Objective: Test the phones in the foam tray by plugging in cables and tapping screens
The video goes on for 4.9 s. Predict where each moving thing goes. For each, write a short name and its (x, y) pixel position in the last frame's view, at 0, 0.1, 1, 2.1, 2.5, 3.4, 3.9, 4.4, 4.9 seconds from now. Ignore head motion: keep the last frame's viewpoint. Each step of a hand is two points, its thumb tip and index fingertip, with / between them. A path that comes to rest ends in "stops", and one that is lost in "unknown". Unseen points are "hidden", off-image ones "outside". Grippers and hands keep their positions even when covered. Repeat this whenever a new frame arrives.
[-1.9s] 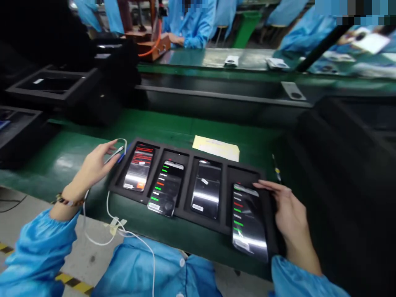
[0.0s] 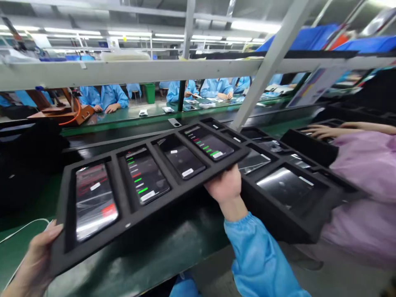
black foam tray of four phones: (155, 177) (173, 161) (196, 174) (184, 161) (193, 161) (201, 159) (171, 193) (140, 226) (151, 217)
stack of black foam trays: (272, 181) (272, 181) (272, 181) (265, 182) (255, 182) (246, 180) (220, 164) stops
smartphone with green test list: (146, 175) (168, 158) (201, 164) (184, 156) (192, 153) (198, 153) (163, 191) (126, 230) (143, 220)
smartphone with green test list: (209, 142) (211, 128) (218, 132) (235, 136) (234, 129) (238, 127) (207, 168) (180, 203) (191, 197)
left hand: (70, 220)/(79, 199) (125, 212)/(126, 187) (173, 206)/(177, 200) (136, 191)/(143, 176) (157, 198)/(159, 182) (172, 201)/(172, 187) unknown
right hand: (228, 151)/(207, 149) (225, 154)/(198, 153) (199, 255)/(192, 223) (289, 211)/(302, 219) (242, 219)/(269, 229) (277, 226)/(281, 220) unknown

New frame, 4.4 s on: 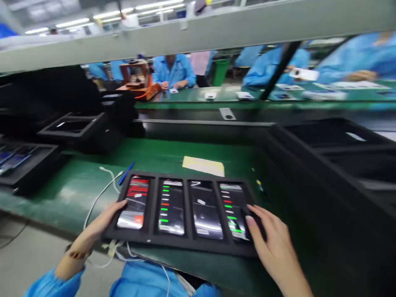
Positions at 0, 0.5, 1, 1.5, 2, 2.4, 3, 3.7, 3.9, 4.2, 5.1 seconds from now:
black foam tray of four phones: (186, 211) (198, 208) stops
blue stylus pen: (126, 173) (127, 171) (181, 221) (183, 241) (180, 243) (184, 243) (221, 251) (281, 260) (302, 270) (307, 270) (277, 262)
smartphone with green test list: (171, 206) (187, 206) stops
smartphone with green test list: (236, 211) (254, 212) stops
left hand: (133, 202)/(133, 203) (126, 166)/(123, 175) (165, 194)/(158, 201) (154, 170)/(152, 176) (154, 169)/(152, 176) (154, 169)/(151, 176) (155, 169)/(150, 174) (155, 167)/(150, 172) stops
right hand: (252, 222)/(253, 212) (244, 219)/(246, 213) (169, 206)/(166, 207) (161, 222)/(170, 237) (162, 223)/(168, 237) (165, 221)/(171, 236) (197, 224)/(209, 245) (244, 222)/(262, 246) (263, 228)/(282, 252) (263, 229)/(285, 257) (241, 228)/(259, 254)

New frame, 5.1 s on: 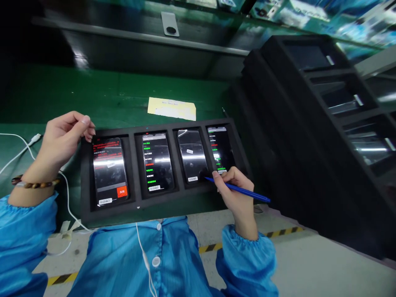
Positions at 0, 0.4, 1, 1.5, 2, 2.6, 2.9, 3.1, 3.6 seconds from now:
blue stylus pen: (239, 190) (248, 189) (268, 183) (271, 184) (236, 189) (177, 191) (176, 191) (179, 191) (253, 178)
right hand: (213, 171)/(225, 187) (223, 169)/(235, 184) (245, 164)/(256, 179) (247, 164)/(257, 180) (227, 174)/(215, 167) (162, 184)/(157, 175) (161, 183)/(156, 174) (164, 182)/(161, 172) (239, 166)/(249, 159)

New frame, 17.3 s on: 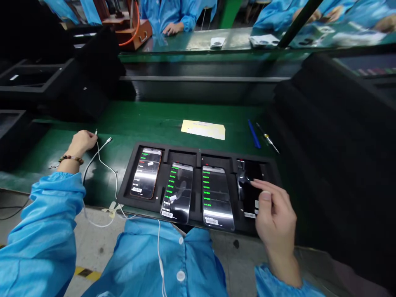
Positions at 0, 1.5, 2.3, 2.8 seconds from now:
white USB cable: (88, 165) outside (129, 278) (115, 242)
right hand: (264, 192)/(250, 185) (258, 194)/(249, 184) (187, 196)/(181, 182) (191, 197)/(184, 185)

